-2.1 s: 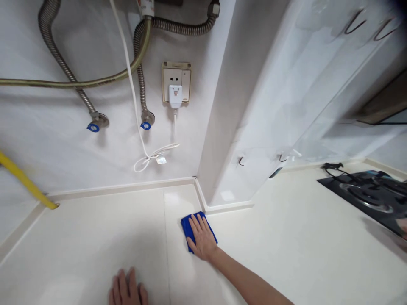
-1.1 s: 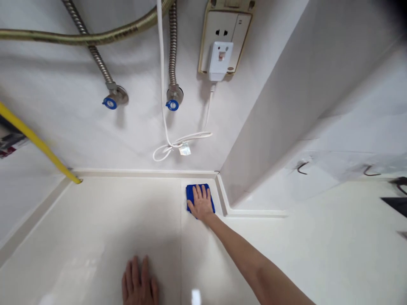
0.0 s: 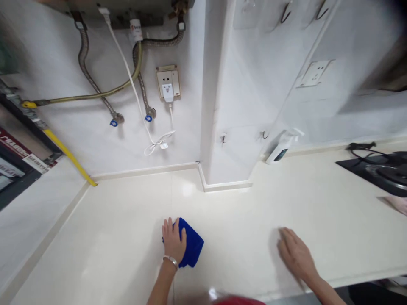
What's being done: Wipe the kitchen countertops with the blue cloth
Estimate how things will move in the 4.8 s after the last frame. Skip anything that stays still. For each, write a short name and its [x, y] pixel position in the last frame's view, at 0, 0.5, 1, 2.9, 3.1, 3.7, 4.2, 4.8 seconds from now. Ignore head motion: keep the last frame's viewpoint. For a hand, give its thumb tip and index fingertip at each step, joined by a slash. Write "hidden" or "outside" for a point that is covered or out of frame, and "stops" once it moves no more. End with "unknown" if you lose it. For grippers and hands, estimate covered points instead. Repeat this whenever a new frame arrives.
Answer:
blue cloth: [185, 242] [186, 235] [194, 212] [190, 180] [187, 189] [167, 239] [164, 285] outside
left hand: [179, 230]/[175, 221] [201, 230]/[192, 216] [202, 207]/[198, 196] [196, 178]/[193, 171] [194, 185]/[191, 177] [176, 234]/[174, 219] [174, 280]/[175, 255] outside/[177, 275]
right hand: [279, 242]/[278, 229] [298, 251]/[299, 235] [299, 251]/[301, 235] [298, 250]/[300, 235] [299, 249]/[301, 235] [301, 251]/[303, 236] stops

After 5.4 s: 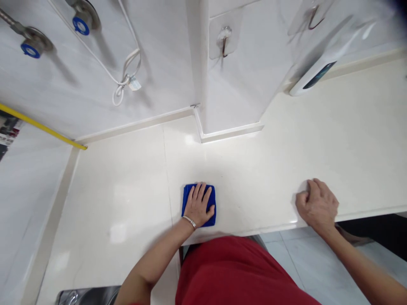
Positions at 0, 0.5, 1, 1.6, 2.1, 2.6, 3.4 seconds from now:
blue cloth: [199, 204] [205, 193] [213, 173] [226, 170] [233, 180] [233, 180] [248, 166]
left hand: [212, 206]/[211, 188] [219, 196]/[214, 177] [227, 172]/[222, 156] [225, 163]/[223, 152] [207, 162]/[206, 154] [193, 167]/[186, 158] [191, 167]/[184, 158]
right hand: [303, 193]/[310, 181] [302, 191]/[308, 178] [299, 188]/[305, 175] [299, 186]/[304, 174] [298, 186]/[303, 174] [273, 184]/[274, 169] [252, 164]/[245, 160]

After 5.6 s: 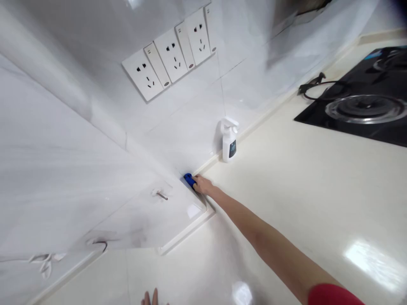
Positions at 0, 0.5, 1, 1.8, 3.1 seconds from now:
blue cloth: [192, 182] [205, 197] [213, 211] [181, 245] [165, 258]
right hand: [194, 185]/[190, 181] [205, 198]/[201, 196] [216, 219]/[210, 206] [183, 261]/[177, 242] [172, 271]/[162, 256]

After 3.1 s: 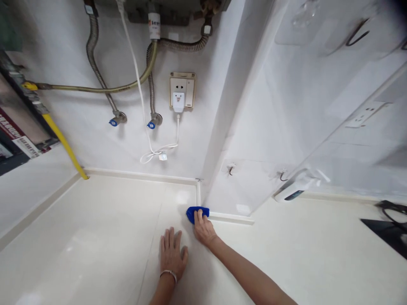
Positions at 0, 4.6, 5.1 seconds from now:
blue cloth: [197, 214] [194, 199] [194, 210]
left hand: [181, 248]/[179, 232] [197, 187]/[197, 186] [196, 198]/[196, 196]

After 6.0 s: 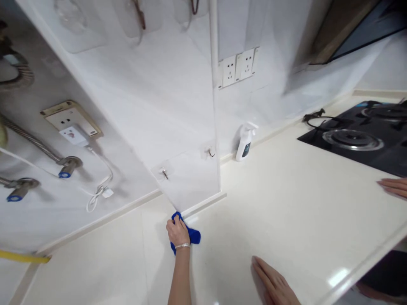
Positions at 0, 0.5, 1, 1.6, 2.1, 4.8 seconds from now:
blue cloth: [183, 232] [204, 223] [219, 226] [203, 287] outside outside
left hand: [179, 220]/[178, 216] [199, 207]/[200, 207] [222, 211]/[222, 209] [186, 277]/[190, 257] outside/[170, 292] outside

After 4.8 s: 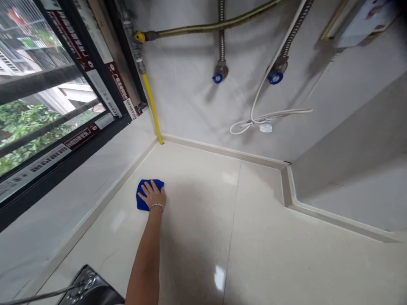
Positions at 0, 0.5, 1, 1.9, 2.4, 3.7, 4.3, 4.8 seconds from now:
blue cloth: [149, 194] [206, 210] [305, 292] [195, 189] [243, 206] [203, 176] [259, 205] [264, 174]
left hand: [161, 188]/[151, 181] [223, 215]/[215, 197] outside/[340, 297] [207, 191]/[203, 178] [255, 218]/[257, 199] [214, 176]/[209, 166] [268, 219]/[280, 207] [275, 182]/[279, 172]

